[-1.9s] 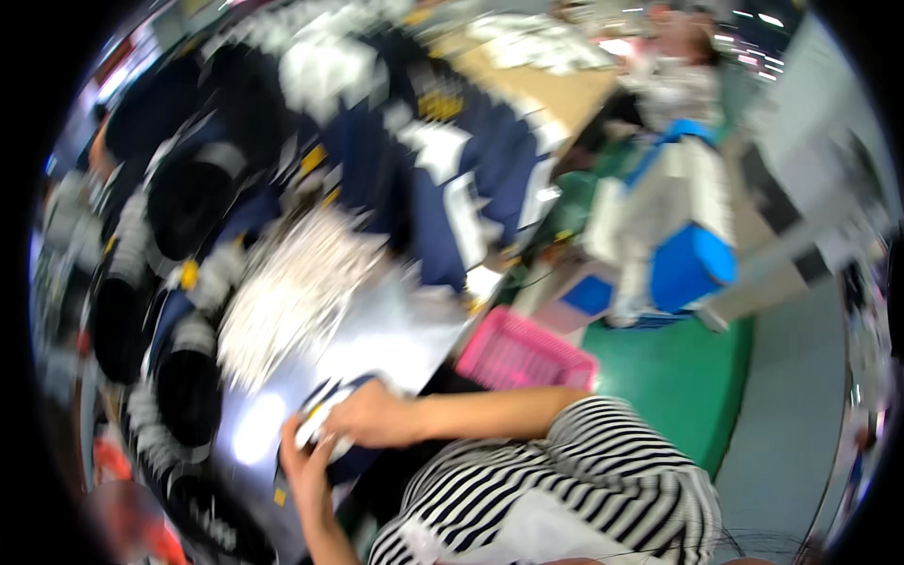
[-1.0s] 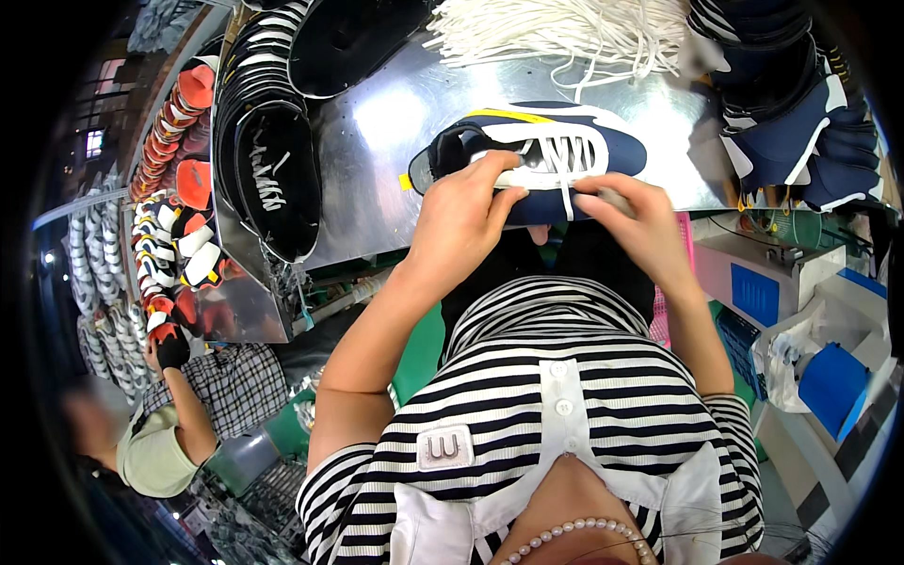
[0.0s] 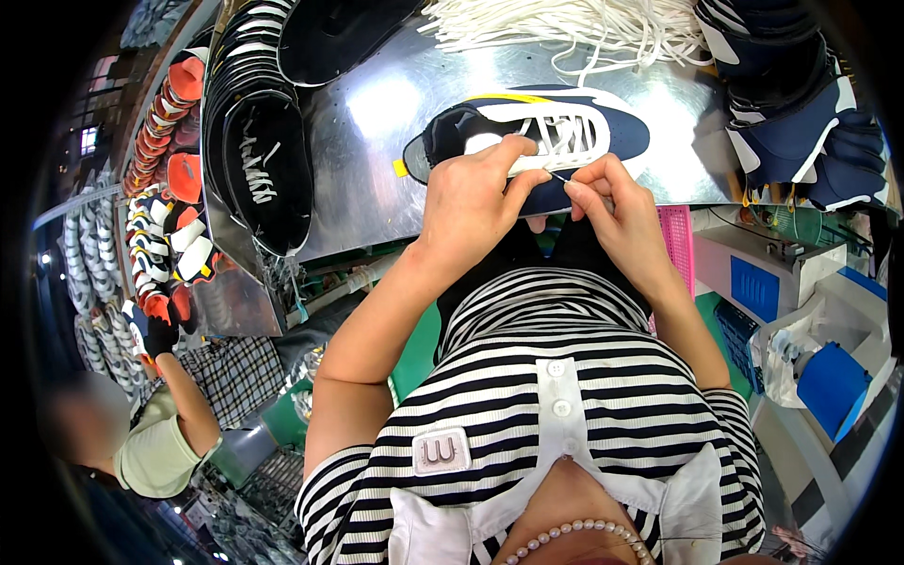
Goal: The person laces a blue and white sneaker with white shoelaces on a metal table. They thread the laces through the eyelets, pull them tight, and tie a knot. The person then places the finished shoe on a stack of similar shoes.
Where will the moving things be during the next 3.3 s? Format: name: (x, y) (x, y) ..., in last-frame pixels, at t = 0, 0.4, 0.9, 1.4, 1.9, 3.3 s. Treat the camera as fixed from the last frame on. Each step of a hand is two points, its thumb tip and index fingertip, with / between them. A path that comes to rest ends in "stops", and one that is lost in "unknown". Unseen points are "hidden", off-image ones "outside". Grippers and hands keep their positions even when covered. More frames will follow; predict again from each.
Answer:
navy and white sneaker upper: (525, 141) (530, 148) (523, 159) (467, 181) (265, 182) (275, 171)
white shoelace: (562, 136) (565, 146) (566, 155) (365, 167) (264, 191) (278, 183)
left hand: (542, 176)/(527, 152) (541, 188)/(536, 161) (517, 213)/(513, 179) (468, 219)/(473, 181) (286, 121)/(263, 125) (143, 489)/(51, 333)
right hand: (570, 187)/(579, 189) (578, 175)/(584, 176) (612, 120)/(609, 109) (612, 98)/(597, 92) (612, 109)/(602, 88) unknown

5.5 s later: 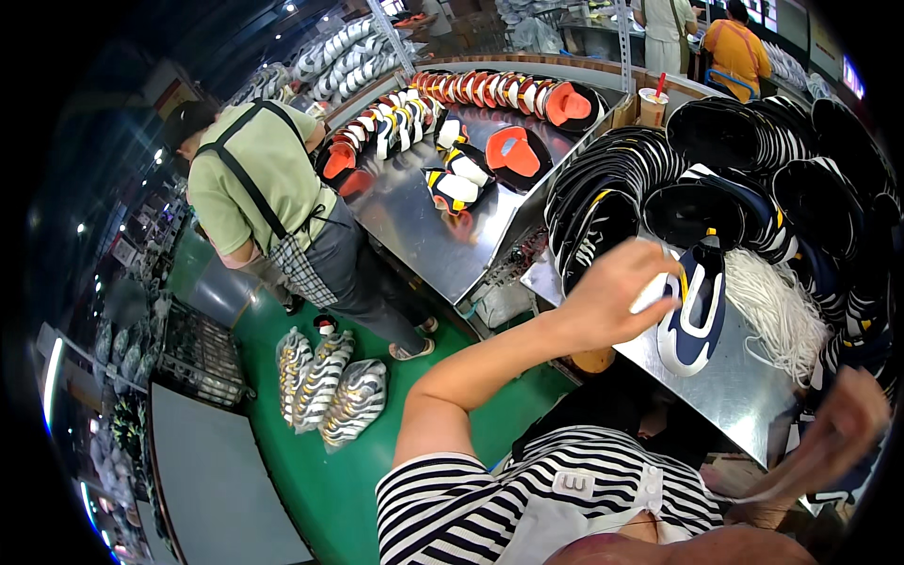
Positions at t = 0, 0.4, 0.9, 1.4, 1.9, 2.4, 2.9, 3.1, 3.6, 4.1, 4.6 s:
navy and white sneaker upper: (692, 308) (700, 314) (688, 318) (685, 350) (674, 367) (706, 339) (707, 335) (704, 338) (690, 338) (698, 331) (699, 325)
white shoelace: (770, 492) (713, 382) (710, 375) (717, 378) (724, 380) (732, 383) (717, 379) (725, 367) (720, 379) (703, 363) (717, 354)
small lacing hook tool: hidden hidden (729, 360) (737, 363) (745, 366) (753, 370) (732, 378) (743, 379) (729, 367) (770, 362) (763, 375)
left hand: (670, 307)/(675, 273) (665, 335)/(668, 315) (685, 341)/(693, 319) (711, 362)/(695, 368) (721, 349)/(699, 371) (733, 335)/(730, 360) (730, 346)/(730, 347) (727, 348)/(727, 349) (726, 353)/(727, 347) (712, 323)/(710, 335) (703, 348)/(704, 337)
right hand: (850, 412)/(857, 403) (716, 360)/(712, 363) (722, 348)/(718, 350) (707, 376)/(711, 365) (732, 366)/(731, 362) (745, 357)/(743, 356) (723, 365)/(717, 371) (738, 373)/(739, 367) (729, 367)/(730, 367) (746, 361)/(758, 351) (749, 357)/(749, 356)

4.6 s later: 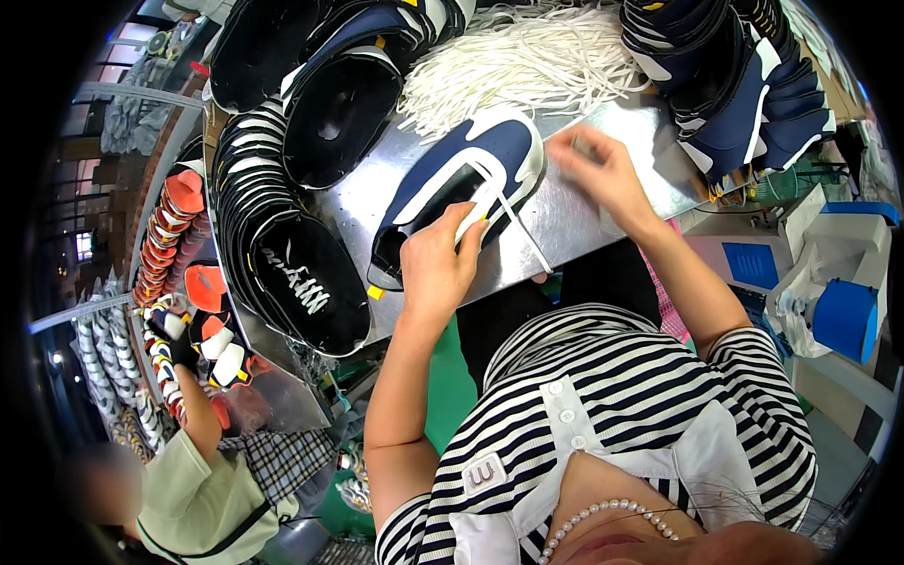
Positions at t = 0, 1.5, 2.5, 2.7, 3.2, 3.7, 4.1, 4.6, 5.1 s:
navy and white sneaker upper: (459, 191) (495, 205) (489, 193) (482, 207) (496, 204) (525, 192) (528, 192) (507, 183) (510, 183)
white shoelace: (506, 205) (531, 204) (542, 245) (535, 240) (538, 231) (367, 236) (370, 231) (521, 175) (492, 181)
small lacing hook tool: (582, 150) (562, 207) (598, 146) (591, 154) (595, 163) (637, 161) (634, 169) (580, 176) (561, 156)
left hand: (485, 223)/(472, 210) (516, 200)/(499, 211) (508, 234)/(499, 219) (531, 219)/(531, 229) (512, 206)/(514, 202) (216, 315)/(213, 321) (214, 290)/(209, 294) (475, 170)/(478, 170) (422, 180)/(424, 174)
right hand: (543, 159)/(542, 151) (554, 210)/(556, 204) (557, 168)/(574, 132) (550, 179)/(560, 139) (561, 174)/(569, 153) (608, 164)/(613, 143) (608, 172)/(613, 154) (558, 178)/(573, 174) (542, 166)/(559, 171)

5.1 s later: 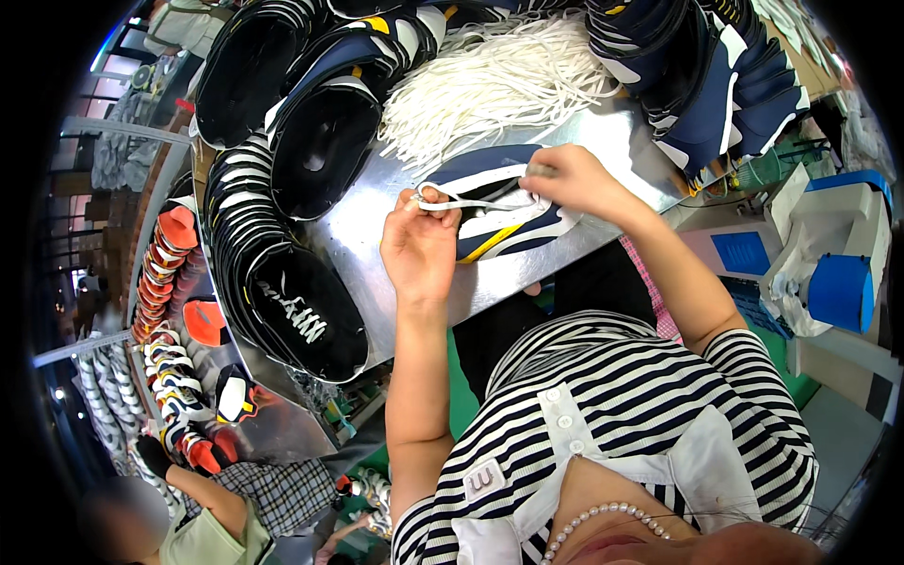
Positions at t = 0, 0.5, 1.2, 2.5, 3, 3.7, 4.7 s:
navy and white sneaker upper: (492, 202) (487, 208) (496, 207) (482, 211) (486, 223) (497, 226) (499, 229)
white shoelace: (473, 202) (352, 243) (544, 215) hidden (538, 235) (539, 227) (526, 235)
small lacing hook tool: (540, 171) (551, 157) (557, 181) hidden (512, 173) (532, 156) (568, 241)
left hand: (406, 207)/(407, 201) (220, 311)/(219, 299) (520, 202)/(503, 186) (512, 216)/(514, 216) (512, 211)/(502, 197) (514, 256)/(501, 251) (513, 258)/(493, 243)
right hand: (522, 182)/(538, 186) (540, 165)/(543, 169) (532, 197)/(524, 191) (518, 207)/(521, 201) (520, 178)/(513, 163) (532, 167)/(529, 151) (553, 246)/(553, 226)

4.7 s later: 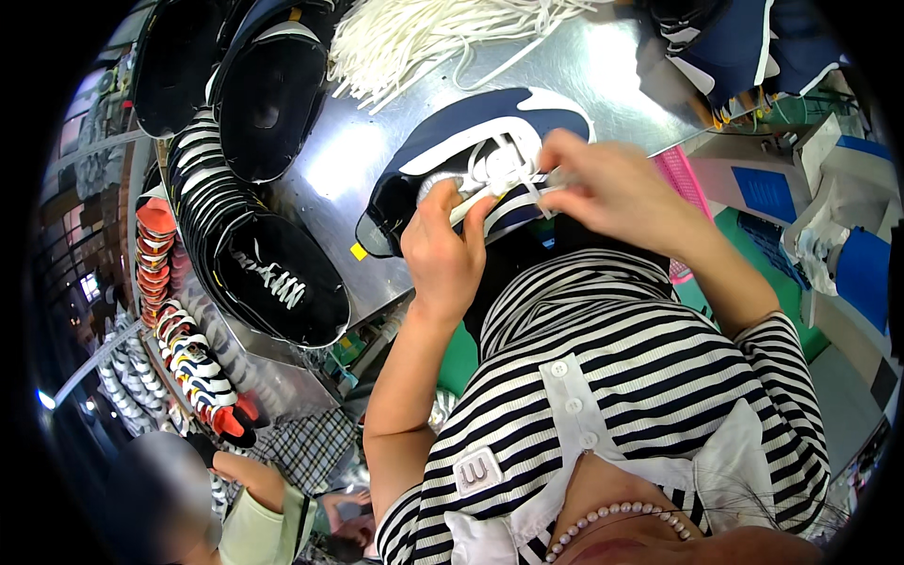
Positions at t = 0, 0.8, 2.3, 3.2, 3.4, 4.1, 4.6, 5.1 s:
navy and white sneaker upper: (473, 164) (475, 188) (482, 176) (472, 132) (451, 127) (441, 112) (455, 151) (465, 146)
white shoelace: (508, 169) (499, 183) (510, 171) (512, 134) (495, 121) (498, 145) (490, 121) (482, 121)
small lacing hook tool: (562, 177) (495, 130) (565, 130) (576, 157) (567, 165) (573, 247) (517, 108) (566, 169)
left hand: (495, 197)/(465, 183) (497, 211)/(434, 170) (460, 170)/(414, 140) (496, 170)/(479, 160) (474, 165)/(454, 148) (467, 175)/(462, 148) (500, 173)/(478, 159) (498, 166)/(471, 158)
right hand: (543, 182)/(543, 157) (477, 134)/(462, 115) (547, 146)/(544, 120) (557, 174)/(560, 156) (537, 187)/(544, 167) (546, 255)/(544, 247) (490, 119)/(493, 103) (546, 171)/(553, 157)

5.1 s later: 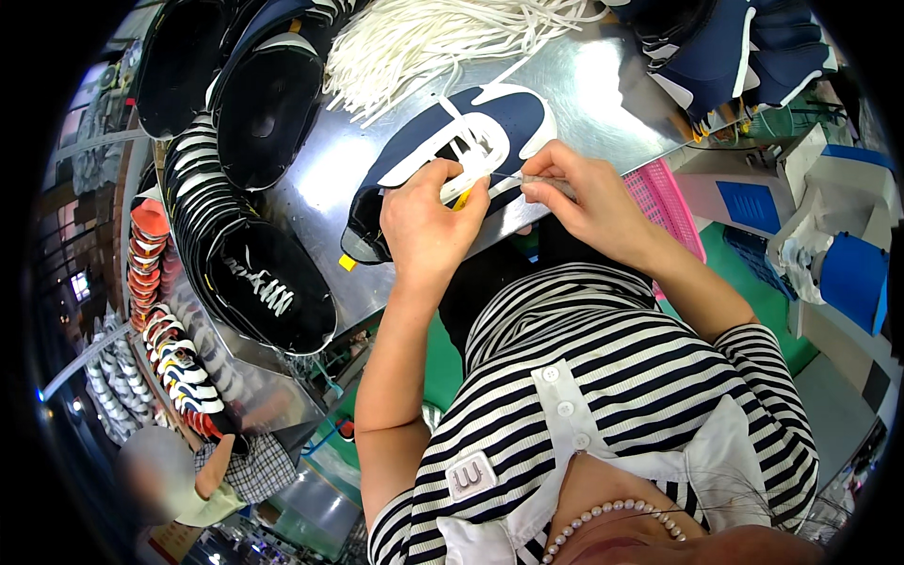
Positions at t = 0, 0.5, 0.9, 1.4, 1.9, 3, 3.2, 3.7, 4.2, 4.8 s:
navy and white sneaker upper: (449, 162) (461, 174) (465, 170) (434, 143) (423, 133) (454, 153) (458, 154) (456, 172) (446, 179) (445, 197)
white shoelace: (466, 138) (495, 150) (491, 150) (449, 134) (477, 149) (480, 141) (485, 143) (490, 188) (491, 199) (470, 177)
small lacing hook tool: (545, 184) (529, 176) (570, 151) (574, 209) (564, 247) (549, 173) (536, 173) (599, 141) (484, 155) (487, 122)
left hand: (480, 181)/(455, 174) (505, 199)/(486, 190) (501, 193)/(478, 186) (467, 169)/(447, 163) (458, 172)/(445, 161) (489, 172)/(463, 169) (493, 178)/(470, 173) (482, 208)/(475, 202) (478, 207)/(475, 202) (474, 210)/(424, 171)
right hand: (526, 186)/(533, 173) (515, 178)/(517, 167) (545, 158)/(539, 133) (556, 225)/(548, 206) (533, 259)/(531, 246) (528, 178)/(535, 168) (527, 179)/(534, 171) (560, 175)/(556, 143) (478, 175)/(470, 154) (462, 145)/(459, 142)

